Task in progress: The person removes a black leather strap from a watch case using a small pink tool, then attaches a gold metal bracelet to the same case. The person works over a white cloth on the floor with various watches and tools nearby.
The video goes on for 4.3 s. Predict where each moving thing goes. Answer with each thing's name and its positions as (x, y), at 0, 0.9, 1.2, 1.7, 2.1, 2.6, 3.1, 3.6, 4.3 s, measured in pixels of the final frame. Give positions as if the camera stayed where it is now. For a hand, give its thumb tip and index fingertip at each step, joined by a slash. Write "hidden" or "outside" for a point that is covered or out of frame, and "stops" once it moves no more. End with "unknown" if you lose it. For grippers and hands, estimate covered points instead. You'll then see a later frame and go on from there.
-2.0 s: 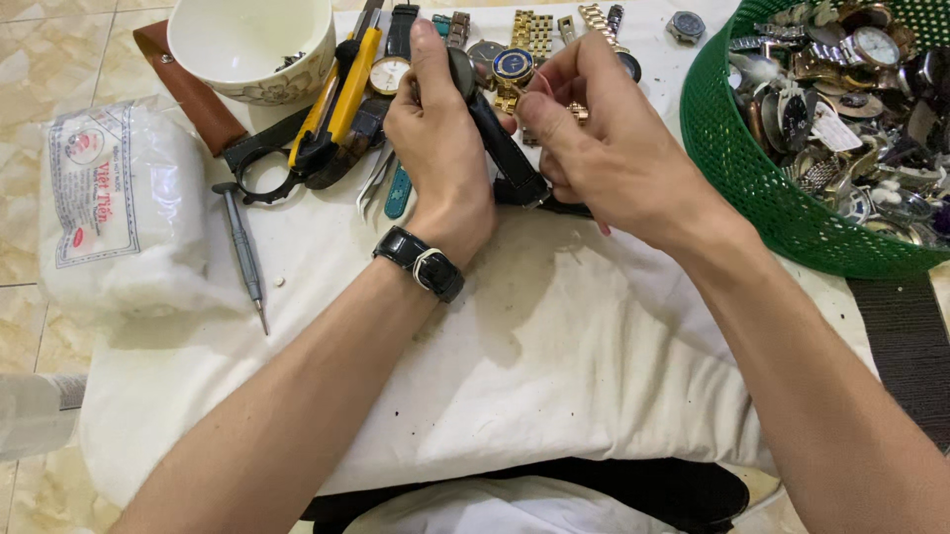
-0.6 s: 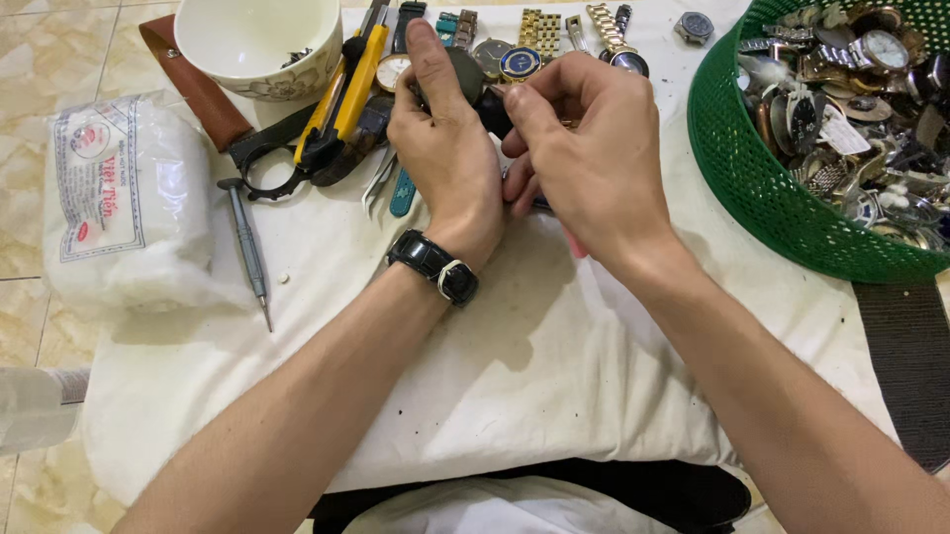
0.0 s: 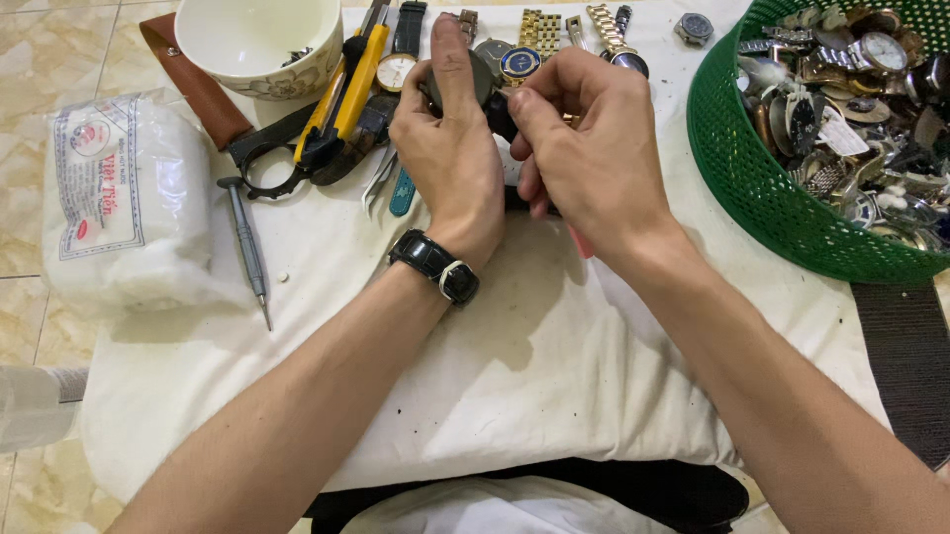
black round watch case: (466, 80) (484, 70) (513, 70) (519, 78) (507, 78) (503, 83) (500, 67) (504, 71) (500, 76)
black leather strap with buckle: (500, 119) (536, 134) (560, 129) (578, 133) (569, 159) (530, 106) (537, 95) (537, 91) (541, 105)
pink tweezers: (579, 237) (559, 83) (599, 71) (603, 61) (577, 97) (564, 114) (571, 104) (565, 121) (569, 139)
left hand: (444, 31)/(477, 75) (447, 15)/(482, 71) (518, 23)/(526, 52) (513, 30)/(512, 77) (511, 33)/(500, 81) (505, 28)/(491, 89) (526, 30)/(510, 90) (504, 16)/(488, 38) (502, 18)/(514, 61)
right hand: (515, 93)/(520, 119) (516, 85)/(525, 93) (537, 72)/(556, 87) (547, 66)/(560, 93) (518, 104)/(532, 126) (527, 112)/(558, 128) (541, 105)/(583, 133) (555, 110)/(551, 82) (533, 127)/(561, 127)

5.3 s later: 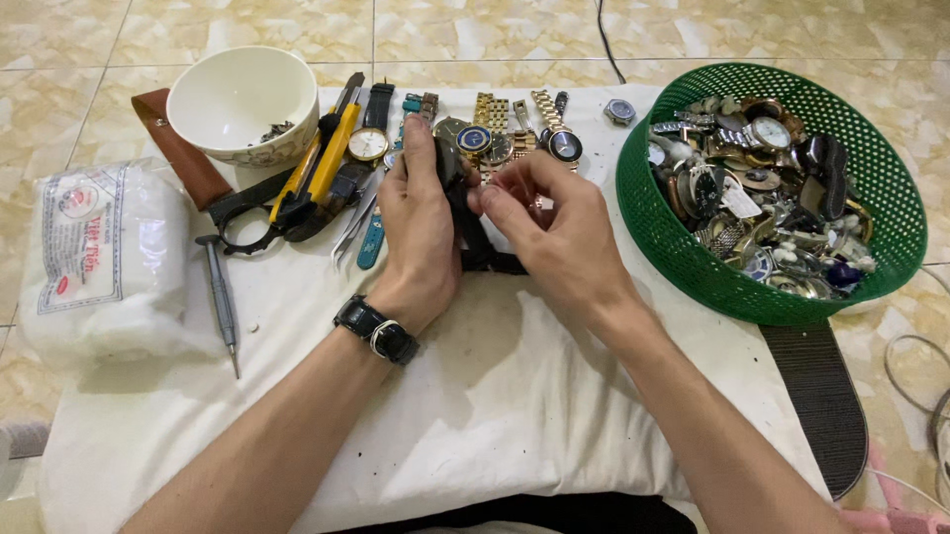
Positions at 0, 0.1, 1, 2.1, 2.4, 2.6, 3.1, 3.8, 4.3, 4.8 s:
black round watch case: (447, 163) (448, 163) (449, 167) (471, 169) (481, 226) (474, 222) (473, 213) (474, 212) (470, 211) (466, 207)
black leather strap with buckle: (471, 230) (477, 231) (475, 251) (517, 235) (518, 232) (532, 240) (532, 234) (516, 233) (512, 239) (500, 224)
pink tweezers: (522, 193) (517, 185) (516, 196) (548, 179) (541, 235) (527, 232) (520, 214) (504, 223) (498, 240) (498, 236)
left hand: (411, 121)/(457, 165) (410, 119)/(460, 163) (414, 119)/(472, 166) (461, 136)/(476, 173) (476, 200)/(471, 223) (472, 192)/(465, 224) (484, 194)/(487, 214) (474, 188)/(471, 227) (465, 194)/(448, 252) (460, 188)/(466, 228)
right hand: (485, 196)/(482, 191) (473, 200)/(482, 184) (459, 203)/(476, 190) (485, 184)/(504, 190) (504, 249)/(507, 220) (503, 243)/(506, 218) (500, 242)/(514, 216) (466, 241)/(515, 223) (469, 239)/(510, 230) (497, 230)/(504, 214)

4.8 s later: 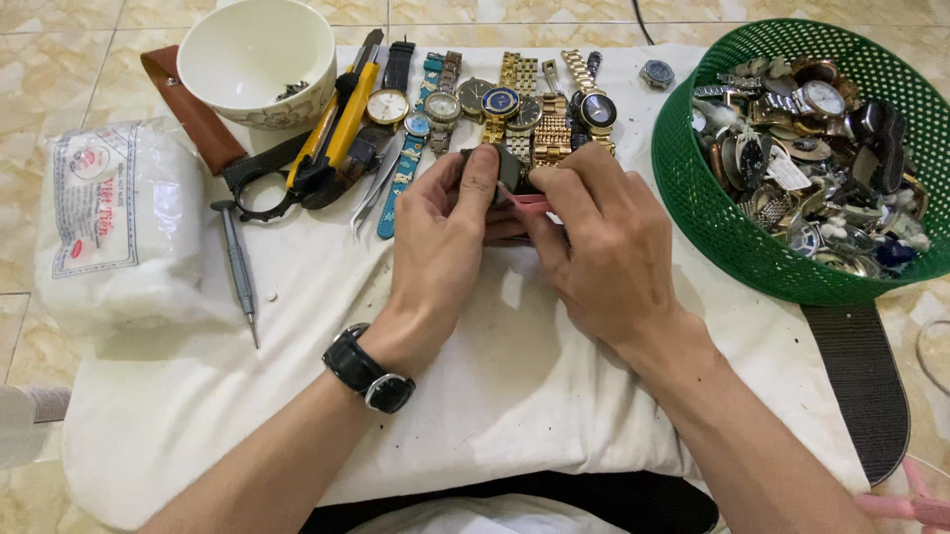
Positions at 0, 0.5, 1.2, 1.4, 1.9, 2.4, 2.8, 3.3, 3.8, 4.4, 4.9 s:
black round watch case: (494, 171) (494, 165) (475, 166) (470, 166) (469, 160) (475, 162) (480, 161) (490, 152) (494, 152) (494, 155) (491, 159)
black leather strap with buckle: (531, 190) (524, 189) (521, 226) (528, 233) (534, 230) (523, 240) (506, 247) (516, 235) (516, 226) (519, 230) (514, 242)
pink tweezers: (528, 203) (527, 208) (551, 207) (547, 209) (542, 160) hidden hidden hidden hidden hidden hidden
left hand: (488, 149)/(493, 194) (476, 142)/(488, 184) (448, 129)/(464, 169) (447, 131)/(465, 163) (474, 130)/(478, 147) (466, 129)/(473, 147) (463, 128)/(477, 158) (471, 120)/(499, 154) (473, 119)/(514, 172) (472, 125)/(511, 168) (467, 129)/(503, 172)
right hand: (527, 196)/(535, 179) (535, 196)/(531, 187) (508, 184)/(538, 207) (505, 202)/(549, 187) (541, 172)/(546, 168) (529, 180)/(536, 197) (526, 189)/(542, 207) (537, 183)/(553, 198) (536, 176)/(545, 191) (534, 171)/(550, 196) (516, 179)/(536, 203)

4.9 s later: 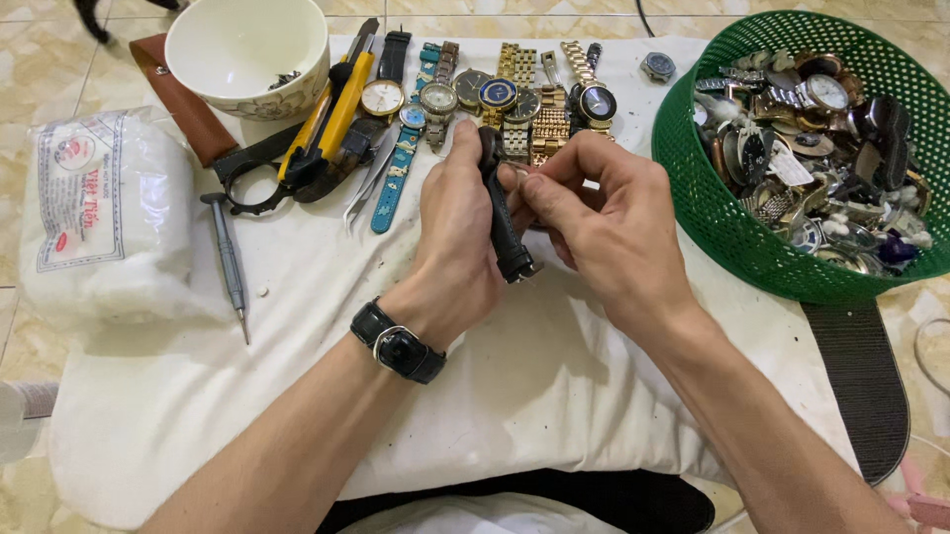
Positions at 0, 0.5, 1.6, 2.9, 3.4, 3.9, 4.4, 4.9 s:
black round watch case: (485, 153) (487, 154) (462, 145) (408, 140) (439, 150) (479, 139) (498, 136) (492, 147)
black leather strap with buckle: (508, 237) (509, 247) (533, 184) (486, 220) stops
thin metal spring bar: hidden hidden hidden (514, 178) (519, 219) hidden hidden hidden
left hand: (461, 122)/(498, 166) (465, 123)/(511, 155) (501, 122)/(481, 135) (447, 149)/(404, 133) (476, 161)/(439, 140) (499, 149)/(495, 151) (498, 135)/(496, 129) (499, 131)/(502, 143)
right hand: (510, 173)/(530, 198) (509, 183)/(530, 209) (559, 148)/(575, 176) (521, 183)/(543, 204) (536, 215)/(557, 237) (520, 133)/(526, 146) (526, 139)/(536, 146) (516, 155)/(533, 158)

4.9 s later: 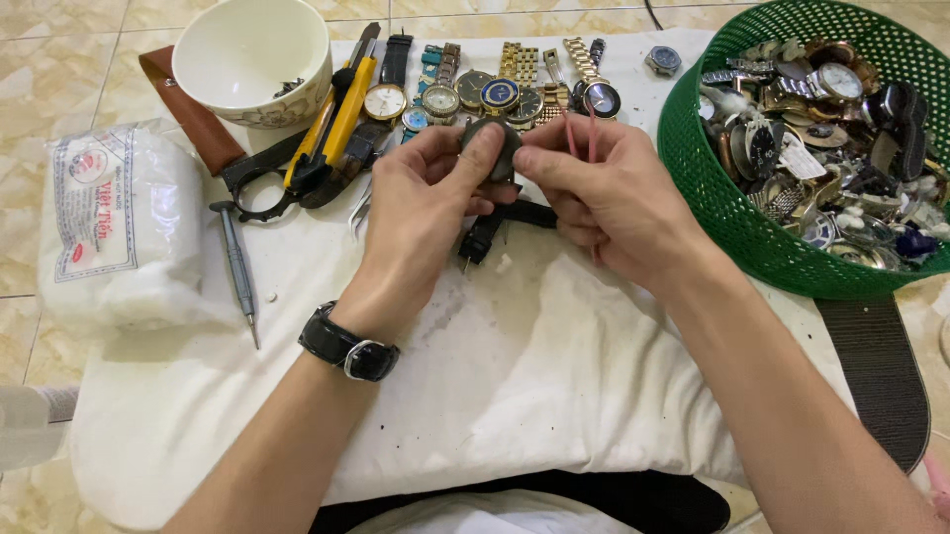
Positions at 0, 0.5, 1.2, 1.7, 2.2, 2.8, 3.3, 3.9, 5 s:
black round watch case: (491, 148) (608, 107) (621, 119) (630, 109) (640, 98) stops
black leather strap with buckle: (482, 233) (482, 233) (508, 220) (499, 209) (495, 225) stops
pink tweezers: (583, 145) (656, 105) hidden hidden hidden hidden hidden hidden hidden
gold watch case with grey dial: (473, 88) (473, 88) (473, 88) (473, 88) (473, 88) (473, 88) (473, 88) (473, 88) (485, 110)
rose gold metal bracelet: (552, 102) (552, 102) (552, 102) (552, 102) (552, 102) (555, 133) (567, 144) (567, 139) (554, 103)
left hand: (498, 132)/(502, 143) (505, 143)/(504, 148) (504, 172)/(503, 173) (529, 192)/(509, 188) (467, 156)/(480, 140) (466, 139)/(409, 46) (465, 134)/(444, 91) (477, 105)/(466, 77) (498, 115)/(501, 101)
right hand: (517, 155)/(534, 158) (615, 104)/(645, 119) (594, 132)/(614, 123) (623, 151)/(627, 117) (606, 140)/(602, 124) (546, 145)/(567, 143) (551, 158)/(579, 131) (548, 145)/(581, 132) (572, 108)/(571, 106)

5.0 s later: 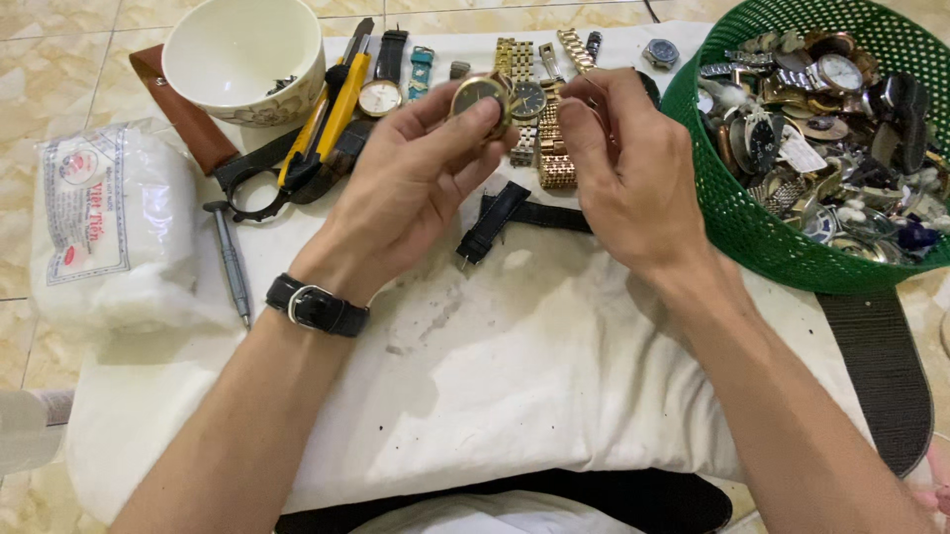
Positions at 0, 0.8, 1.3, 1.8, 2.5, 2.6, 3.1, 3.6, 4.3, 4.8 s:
pink tweezers: hidden (574, 181) (570, 196) (570, 200) hidden hidden hidden hidden hidden hidden
gold watch case with grey dial: (479, 107) (485, 121) (481, 118) (481, 120) (482, 127) stops
thin metal spring bar: hidden hidden (515, 136) (514, 142) (505, 155) (505, 154) (506, 153) (507, 151) hidden hidden
left hand: (492, 112)/(496, 97) (489, 123)/(495, 110) (481, 112)/(493, 111) (485, 114)/(497, 116) (482, 115)/(496, 116) (482, 114)/(496, 121) (484, 117)/(495, 125) (483, 111)/(496, 125) (476, 113)/(488, 129) (474, 105)/(473, 100)
right hand: (567, 103)/(567, 101) (545, 123)/(527, 142) (527, 140)/(518, 162) (526, 143)/(523, 167) (516, 158)/(523, 184) (514, 152)/(525, 179) (516, 150)/(514, 173) (518, 155)/(513, 174) (515, 152)/(514, 172) (525, 140)/(519, 161)

